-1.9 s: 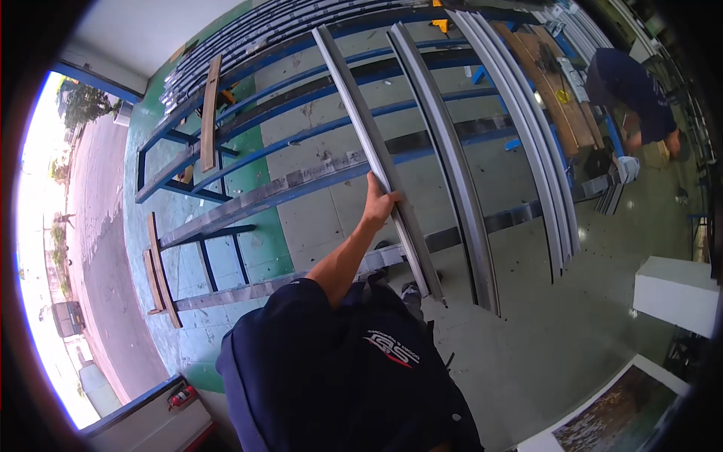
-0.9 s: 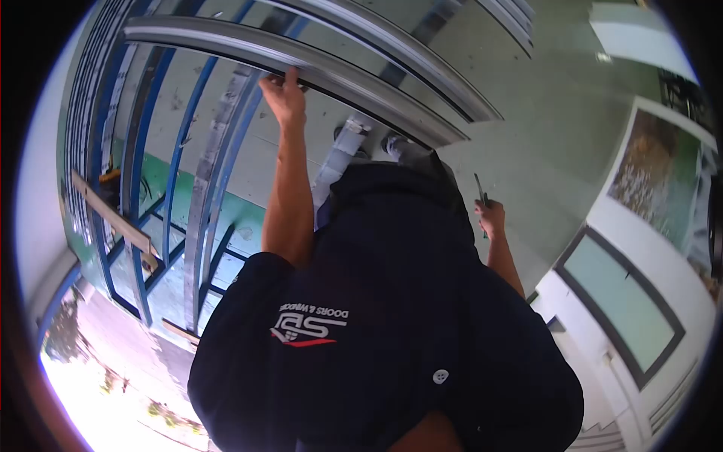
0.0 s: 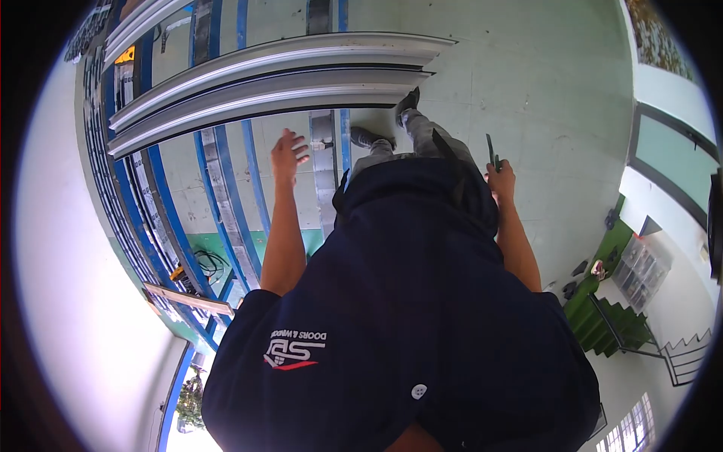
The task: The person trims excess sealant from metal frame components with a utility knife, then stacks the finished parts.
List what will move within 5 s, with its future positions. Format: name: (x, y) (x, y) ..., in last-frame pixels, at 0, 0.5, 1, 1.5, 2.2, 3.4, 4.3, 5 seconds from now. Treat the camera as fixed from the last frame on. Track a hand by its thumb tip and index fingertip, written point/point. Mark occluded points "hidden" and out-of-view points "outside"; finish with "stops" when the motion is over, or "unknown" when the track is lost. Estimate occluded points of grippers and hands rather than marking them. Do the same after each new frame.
utility knife: (495, 162) (504, 127) (512, 95) (445, 206) (395, 309) (327, 387) hidden hidden
left hand: (289, 130)/(297, 133) (287, 188)/(282, 186) (433, 264)/(425, 262) (447, 292)/(444, 288) (397, 326)/(399, 312) (329, 384)/(330, 386) (315, 389)/(317, 395) (373, 304)/(362, 300)
right hand: (488, 164)/(493, 169) (503, 167)/(506, 173) (508, 90)/(513, 98) (447, 211)/(452, 198) (403, 310)/(400, 304) (393, 294)/(396, 285) (419, 281)/(417, 273) (477, 205)/(475, 209)

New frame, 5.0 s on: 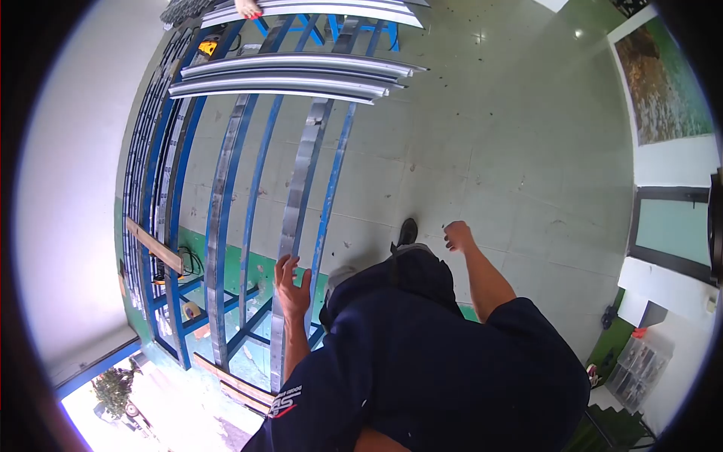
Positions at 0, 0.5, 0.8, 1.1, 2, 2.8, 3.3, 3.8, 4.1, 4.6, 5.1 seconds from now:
gray metal frame profile with black seal: (288, 64) (288, 64) (288, 64) (314, 67) (317, 77) (300, 79) (285, 73) (289, 74) (289, 75) (287, 83) (293, 80)
left hand: (305, 271)/(295, 259) (303, 149)/(300, 142) (298, 80)/(299, 73) (305, 44)/(306, 39) (333, 54)/(327, 59) (333, 53)/(326, 58) (333, 48)/(325, 53) (332, 48)/(325, 54) (332, 49)/(325, 54) (331, 66)/(329, 64) (334, 49)/(326, 53)
right hand: (445, 230)/(443, 236) (441, 114)/(436, 118) (433, 71)/(424, 70) (431, 70)/(422, 68) (422, 64)/(423, 69) (428, 77)/(426, 78) (436, 75)/(427, 76) (433, 70)/(414, 84) (435, 73)/(422, 85) (404, 66)/(418, 70) (399, 59)/(404, 61)

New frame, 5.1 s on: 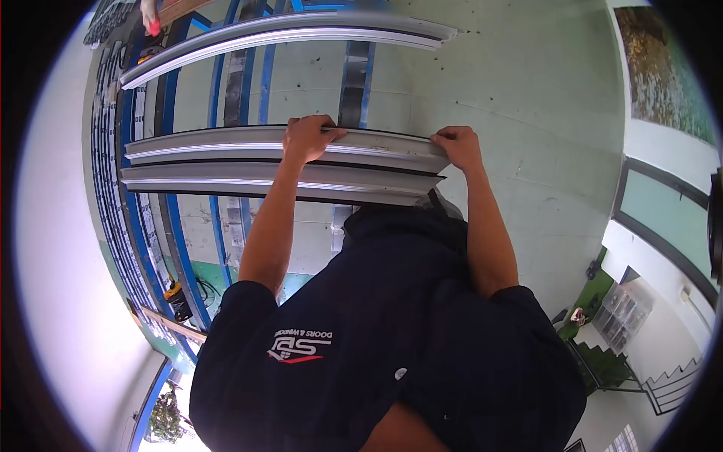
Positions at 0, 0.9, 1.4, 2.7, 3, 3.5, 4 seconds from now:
silver metal frame profile with black seal: (271, 181) (271, 181) (271, 181) (265, 93) (266, 89) (258, 91) (275, 99)
gray metal frame profile with black seal: (282, 145) (277, 136) (278, 72) stops
left hand: (346, 133)/(332, 131) (345, 130)/(330, 127) (341, 75)/(333, 66) (211, 109)/(217, 125) (215, 104)/(218, 121) (220, 97)/(220, 109) (332, 155)/(322, 153)
right hand: (435, 138)/(438, 136) (411, 138)/(430, 138) (424, 91)/(442, 92) (403, 146)/(417, 118) (404, 140)/(420, 112) (420, 127)/(436, 103) (474, 244)/(472, 251)

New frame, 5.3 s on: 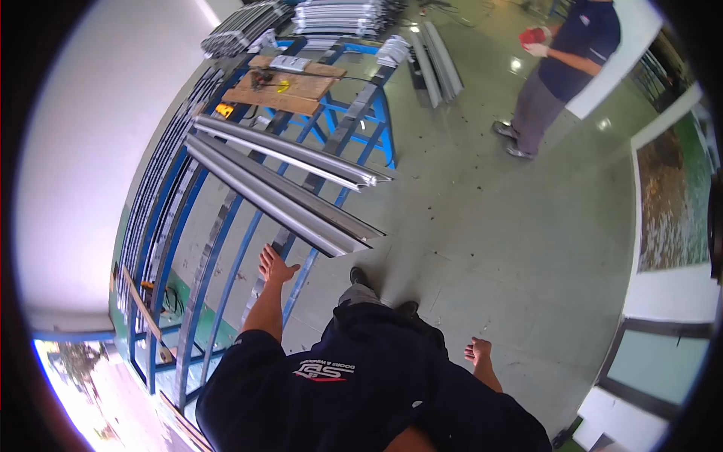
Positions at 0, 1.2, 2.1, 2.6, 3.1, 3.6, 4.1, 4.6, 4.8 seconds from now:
silver metal frame profile with black seal: (271, 200) (271, 200) (272, 189) (267, 187) (253, 171) stops
gray metal frame profile with black seal: (287, 190) (287, 190) (285, 179) (283, 179) (265, 165) stops
left hand: (299, 266)/(266, 243) (275, 236)/(263, 236) (271, 180)/(271, 184) (271, 180)/(270, 188) (299, 146)/(280, 142) (442, 159)/(435, 156) (437, 184)/(432, 192) (444, 73)/(439, 77) (432, 107)/(427, 113)
right hand: (470, 337)/(470, 340) (380, 215)/(385, 222) (365, 209)/(373, 214) (450, 248)/(455, 258) (475, 280)/(479, 283) (532, 193)/(530, 198) (534, 214)/(537, 220) (538, 124)/(536, 130) (535, 125)/(534, 130)

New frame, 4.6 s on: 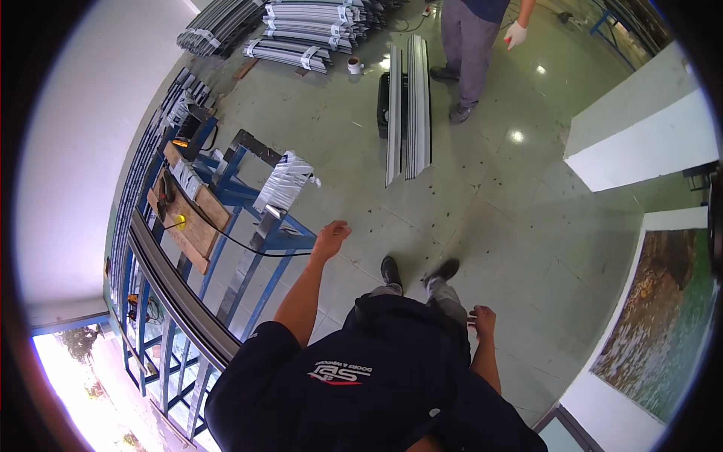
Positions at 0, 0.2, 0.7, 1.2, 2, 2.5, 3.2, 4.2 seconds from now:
left hand: (349, 229)/(345, 226) (333, 263)/(330, 264) (396, 274)/(389, 273) (411, 242)/(400, 243) (397, 272)/(387, 273) (333, 278)/(329, 274) (337, 203)/(333, 200) (387, 262)/(366, 263)
right hand: (476, 306)/(473, 307) (482, 288)/(479, 289) (529, 220)/(527, 224) (517, 217)/(515, 221) (517, 190)/(514, 194) (451, 234)/(453, 237) (454, 210)/(456, 215) (414, 178)/(408, 172)

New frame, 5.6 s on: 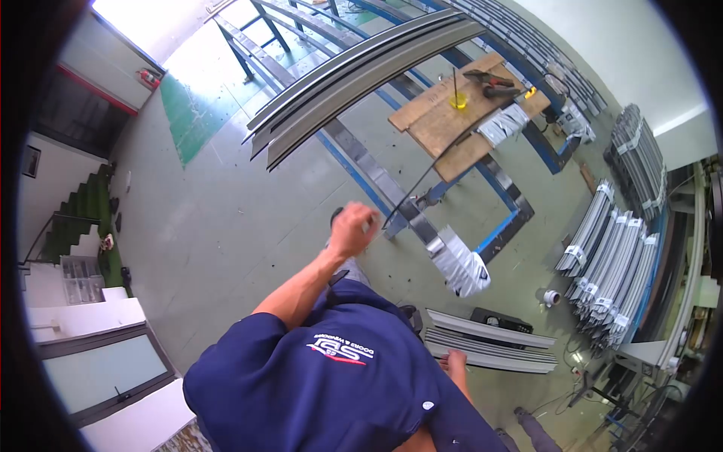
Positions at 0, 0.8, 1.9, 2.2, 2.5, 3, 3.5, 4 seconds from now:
silver metal frame profile with black seal: (345, 68) (345, 68) (345, 68) (345, 68) (345, 68) (345, 68) (353, 59) (340, 45)
nested silver metal frame profiles: (364, 90) (376, 73) (373, 75) (370, 78) (373, 80) (380, 95) stops
left hand: (375, 221)/(376, 216) (310, 111)/(308, 91) (310, 110)/(308, 90) (307, 111)/(306, 91) (304, 111)/(305, 90) (305, 104)/(303, 91) (300, 81)/(294, 76) (293, 63)/(286, 80)
right hand: (450, 350)/(447, 351) (330, 93)/(351, 106) (332, 89)/(352, 101) (326, 91)/(353, 104) (335, 82)/(358, 100) (338, 89)/(361, 105) (340, 94)/(366, 110) (336, 88)/(363, 107)

